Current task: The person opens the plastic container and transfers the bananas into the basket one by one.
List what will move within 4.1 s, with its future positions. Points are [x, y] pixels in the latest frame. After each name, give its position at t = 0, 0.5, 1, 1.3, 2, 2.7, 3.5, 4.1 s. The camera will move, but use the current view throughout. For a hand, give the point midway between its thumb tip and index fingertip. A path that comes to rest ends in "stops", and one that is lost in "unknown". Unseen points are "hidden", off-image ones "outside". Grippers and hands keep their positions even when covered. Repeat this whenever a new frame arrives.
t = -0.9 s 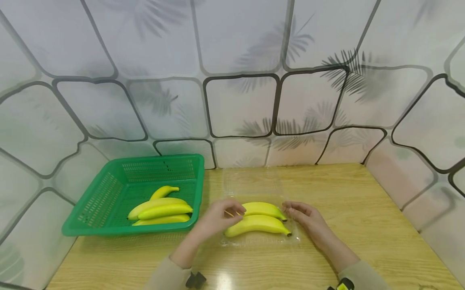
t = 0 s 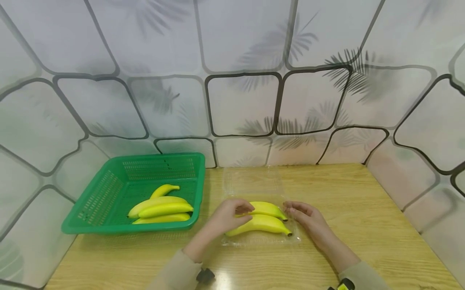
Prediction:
left hand: [253, 214] [257, 217] [257, 219] [257, 221] stops

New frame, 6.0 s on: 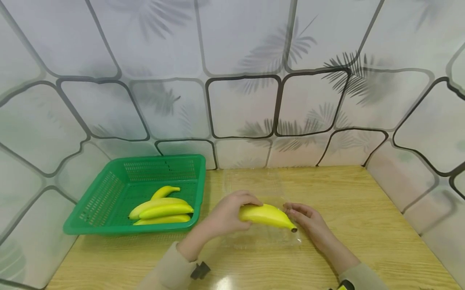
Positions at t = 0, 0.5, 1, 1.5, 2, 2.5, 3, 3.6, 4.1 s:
thick yellow banana: [257, 214] [251, 211] [241, 208] [229, 204] [217, 200] [205, 197] [193, 197] [183, 194] [174, 194]
left hand: [256, 214] [249, 211] [240, 208] [230, 204] [218, 200] [207, 198] [194, 198] [185, 195] [176, 194]

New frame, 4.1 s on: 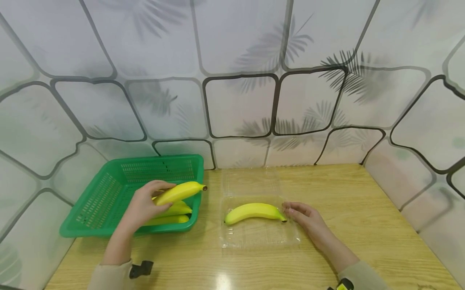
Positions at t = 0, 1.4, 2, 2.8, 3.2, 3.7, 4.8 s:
thick yellow banana: [171, 195] [159, 194] [159, 197] stops
left hand: [174, 195] [161, 194] [162, 197] [159, 186] [159, 182] [172, 181] [203, 186]

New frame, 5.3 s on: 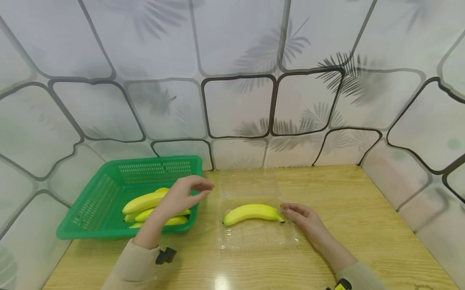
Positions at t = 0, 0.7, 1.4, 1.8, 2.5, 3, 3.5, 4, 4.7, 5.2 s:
left hand: [211, 190] [225, 197] [234, 202] [237, 204] [243, 206] [244, 206] [243, 204] [246, 204] [247, 207] [246, 211]

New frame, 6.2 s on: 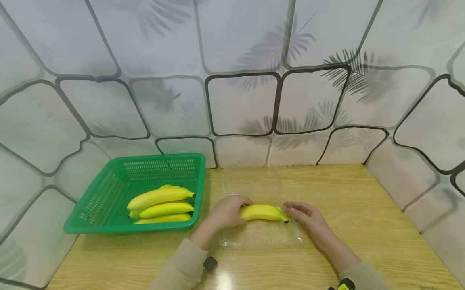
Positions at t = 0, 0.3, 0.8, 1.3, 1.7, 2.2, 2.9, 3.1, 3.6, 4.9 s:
yellow banana with green tip: [257, 212] [257, 212] [256, 210] [254, 208] [252, 205] [251, 202] [243, 196] [239, 194] [229, 191] [204, 187]
left hand: [249, 214] [250, 214] [250, 210] [250, 206] [250, 203] [249, 201] [240, 195] [237, 194] [228, 191] [199, 186]

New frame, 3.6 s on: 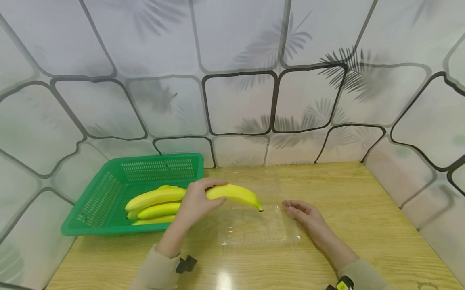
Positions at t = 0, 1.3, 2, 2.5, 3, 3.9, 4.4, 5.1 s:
yellow banana with green tip: [227, 191] [202, 187] [188, 188] [178, 187] [171, 187] [159, 186] [156, 187] [153, 187]
left hand: [226, 190] [197, 186] [184, 188] [172, 187] [165, 187] [152, 185] [148, 187] [146, 187]

